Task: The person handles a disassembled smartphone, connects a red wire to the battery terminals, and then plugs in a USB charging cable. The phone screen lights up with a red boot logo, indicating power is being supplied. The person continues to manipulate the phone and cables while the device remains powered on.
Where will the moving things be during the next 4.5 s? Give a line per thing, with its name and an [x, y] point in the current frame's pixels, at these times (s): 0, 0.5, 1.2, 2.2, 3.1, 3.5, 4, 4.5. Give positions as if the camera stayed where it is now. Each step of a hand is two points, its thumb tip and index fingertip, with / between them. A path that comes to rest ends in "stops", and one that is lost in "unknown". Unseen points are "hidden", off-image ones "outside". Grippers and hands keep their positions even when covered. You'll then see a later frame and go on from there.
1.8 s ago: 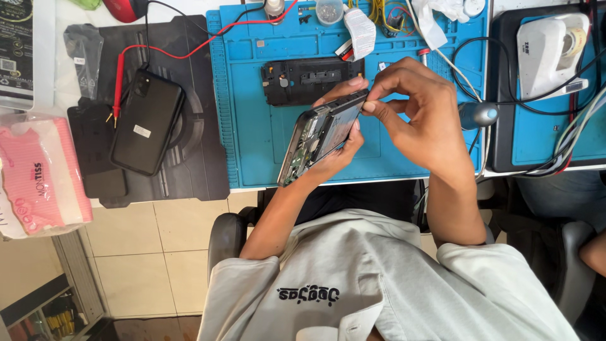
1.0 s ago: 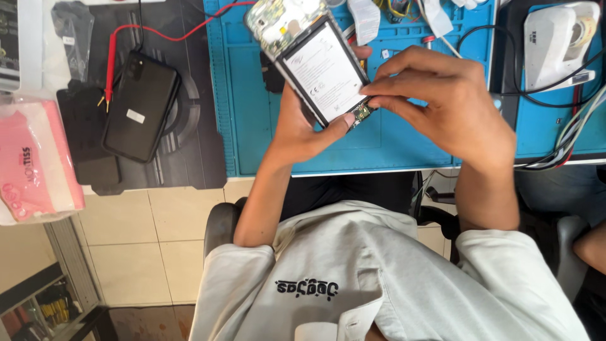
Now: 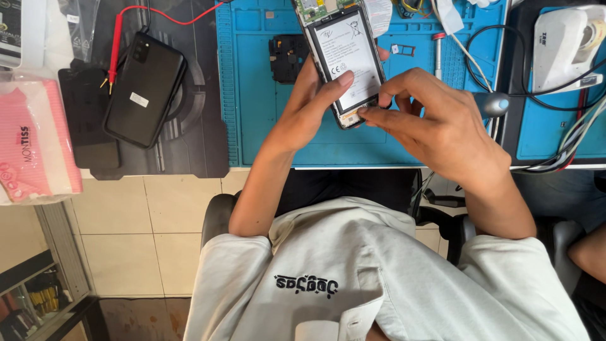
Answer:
disassembled smartphone: [341, 47] [358, 61] [336, 49] [310, 77] [311, 114] [313, 108] [305, 91] [312, 90]
small green charging board: [369, 108] [377, 127] hidden [397, 117] [403, 151] [397, 139] [375, 113] [379, 119]
left hand: [349, 80]/[359, 41] [367, 92]/[368, 66] [355, 72]/[354, 52] [376, 112]/[360, 64] [385, 165]/[363, 101] [388, 156]/[363, 102] [378, 127]/[356, 79] [367, 125]/[365, 90]
right hand: [371, 124]/[363, 112] [373, 141]/[371, 128] [361, 132]/[364, 120] [425, 119]/[414, 126] [431, 131]/[421, 139] [413, 119]/[413, 114] [380, 138]/[400, 105] [387, 139]/[404, 102]

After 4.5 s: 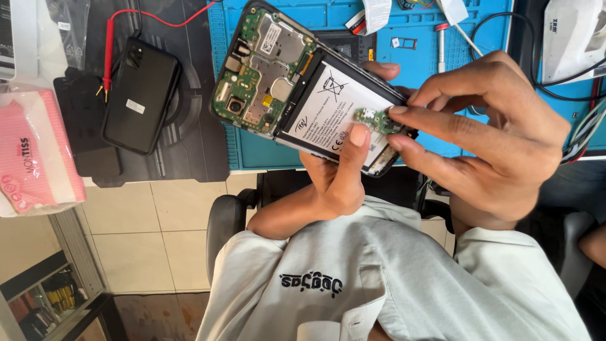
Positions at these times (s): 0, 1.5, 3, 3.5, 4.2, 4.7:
disassembled smartphone: [307, 90] [331, 119] [335, 118] stops
small green charging board: [377, 120] [416, 170] stops
left hand: [365, 126]/[362, 88] [388, 171]/[400, 116] [390, 171]/[400, 113] [390, 171]/[401, 112] [390, 170]/[398, 109] [391, 168]/[398, 104]
right hand: [385, 141]/[403, 102] [443, 182]/[446, 165] [440, 186]/[451, 163] [443, 181]/[452, 164] [445, 176]/[453, 162] [442, 169]/[454, 160]

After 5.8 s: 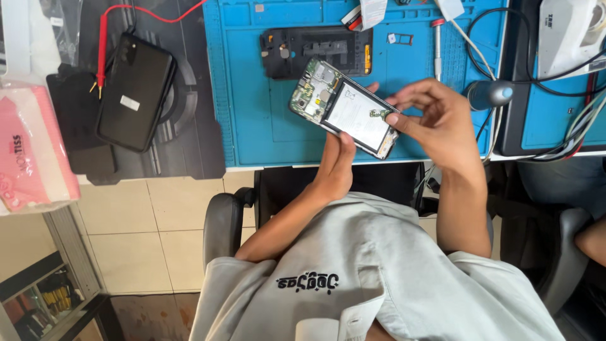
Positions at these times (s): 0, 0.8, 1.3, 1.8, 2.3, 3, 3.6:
disassembled smartphone: [344, 109] [318, 29] [322, 37] [324, 53] [325, 52] [335, 56] [335, 56]
small green charging board: [380, 115] [346, 22] [359, 24] [354, 33] [358, 37] stops
left hand: [348, 132]/[353, 101] [311, 51]/[281, 5] [309, 57]/[277, 18] [316, 81]/[274, 52] [313, 80]/[270, 45] [313, 86]/[293, 10] [321, 96]/outside
right hand: [390, 116]/[396, 96] [356, 24]/[352, 11] [363, 32]/[361, 14] [365, 38]/[367, 21] [372, 32]/[381, 27] [413, 52]/[417, 35] [415, 66]/[423, 37]

